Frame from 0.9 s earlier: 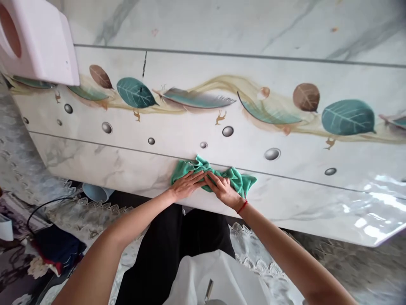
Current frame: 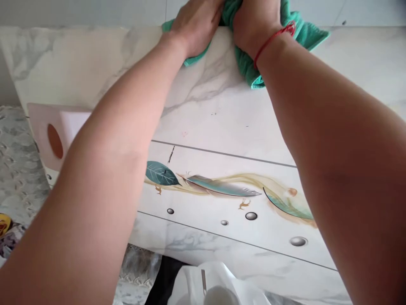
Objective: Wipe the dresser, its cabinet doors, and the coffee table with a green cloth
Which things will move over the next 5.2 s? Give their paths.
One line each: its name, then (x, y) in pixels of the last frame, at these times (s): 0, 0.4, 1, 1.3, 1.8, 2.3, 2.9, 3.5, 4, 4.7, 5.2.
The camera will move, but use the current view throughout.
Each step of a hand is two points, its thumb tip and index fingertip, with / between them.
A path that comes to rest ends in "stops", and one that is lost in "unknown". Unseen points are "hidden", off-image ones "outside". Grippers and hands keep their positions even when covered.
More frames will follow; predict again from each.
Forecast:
light green cloth: (238, 21) (235, 36) (230, 236) (235, 239) (356, 65) (379, 79) (257, 266) (404, 76) outside (252, 242) (258, 118)
left hand: outside/(220, 10) (217, 31)/(227, 16) (215, 246)/(222, 245) (220, 242)/(224, 245) (396, 28)/(362, 46) (314, 155)/(291, 147) (243, 268)/(245, 269) outside outside (231, 246)/(232, 249) (253, 93)/(252, 94)

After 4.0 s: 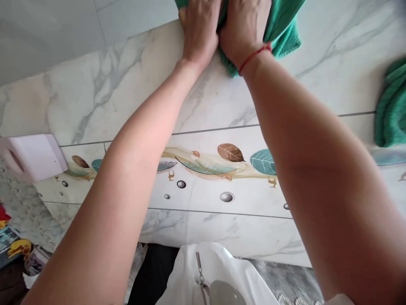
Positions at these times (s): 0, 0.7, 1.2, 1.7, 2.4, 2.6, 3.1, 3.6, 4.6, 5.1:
light green cloth: (235, 21) (202, 210) (153, 104) (136, 63) (185, 241) (185, 230) (172, 71) (149, 106) (175, 304) outside
left hand: outside/(225, 8) (185, 217)/(188, 220) (136, 87)/(144, 88) (148, 123)/(149, 117) (173, 244)/(178, 247) (176, 233)/(178, 241) (151, 50)/(161, 55) (141, 123)/(140, 107) (151, 281)/(166, 272) outside
right hand: outside (197, 212)/(191, 211) (137, 91)/(142, 91) (115, 59)/(120, 68) (183, 247)/(172, 242) (184, 236)/(173, 230) unknown

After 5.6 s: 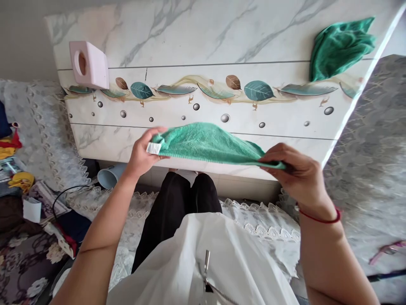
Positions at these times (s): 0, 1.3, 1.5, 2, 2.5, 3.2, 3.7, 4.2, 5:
light green cloth: (208, 144) (204, 148) (205, 130) (214, 20) (213, 30) (208, 155) (246, 6) (251, 16) (218, 170)
left hand: (175, 156)/(166, 134) (193, 156)/(200, 152) (195, 132)/(202, 127) (208, 15)/outside (210, 23)/(211, 20) (198, 157)/(202, 158) (250, 17)/(251, 15) (241, 11)/outside (211, 171)/(213, 171)
right hand: (257, 163)/(256, 162) (207, 155)/(199, 153) (209, 131)/(201, 129) (213, 7)/(213, 16) (214, 21)/(216, 19) (210, 156)/(200, 155) unknown

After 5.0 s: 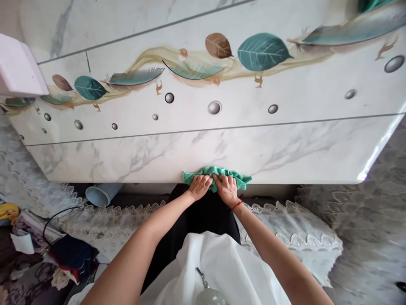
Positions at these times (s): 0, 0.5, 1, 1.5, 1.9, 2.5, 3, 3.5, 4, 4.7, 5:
light green cloth: (216, 177) outside outside (255, 163) (223, 199) (187, 131) (170, 143) (155, 153) (352, 97) (334, 169) (268, 164)
left hand: (207, 180)/(210, 179) (246, 69)/(237, 77) outside (250, 164)/(249, 165) (225, 199)/(225, 201) (159, 197)/(160, 188) (175, 248)/(177, 238) (189, 232)/(187, 222) (230, 201)/(236, 199) (225, 206)/(226, 203) (207, 203)/(208, 198)
right hand: (219, 178)/(210, 173) outside unknown

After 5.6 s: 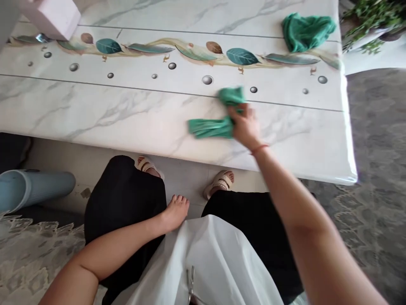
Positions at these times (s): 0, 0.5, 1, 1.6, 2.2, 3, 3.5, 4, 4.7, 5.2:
light green cloth: (223, 117) (210, 123) (201, 131) (152, 131) (244, 157) (243, 229) (216, 230) (202, 219) (214, 141) (123, 127)
left hand: (185, 211)/(186, 203) (181, 214)/(185, 208) (182, 210)/(183, 205) (179, 215)/(183, 212) (174, 206)/(176, 203) (216, 236)/(230, 211) (205, 239)/(202, 205) (177, 216)/(180, 208) (182, 225)/(186, 220) (170, 216)/(176, 208)
right hand: (229, 119)/(228, 110) (202, 144)/(200, 128) (215, 147)/(210, 136) (153, 151)/(151, 145) (255, 168)/(242, 157) (292, 283)/(279, 227) (230, 239)/(236, 192) (233, 222)/(232, 218) (207, 137)/(215, 124) (122, 123)/(114, 120)

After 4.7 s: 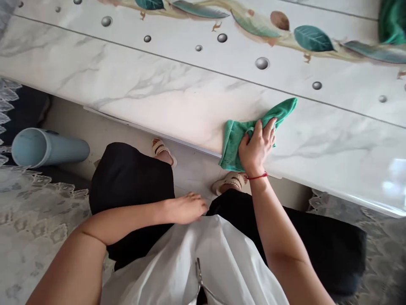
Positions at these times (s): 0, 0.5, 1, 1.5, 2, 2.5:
light green cloth: (251, 137) (152, 103) (195, 100) (180, 104) (253, 114) (233, 80)
left hand: (198, 216)/(202, 211) (183, 203)/(190, 197) (194, 198)/(198, 194) (190, 209)/(195, 197) (194, 195)/(195, 191) (189, 208)/(190, 205)
right hand: (245, 131)/(256, 118) (152, 98)/(144, 93) (171, 99)/(188, 92) (160, 114)/(168, 90) (245, 111)/(244, 102) (210, 74)/(204, 88)

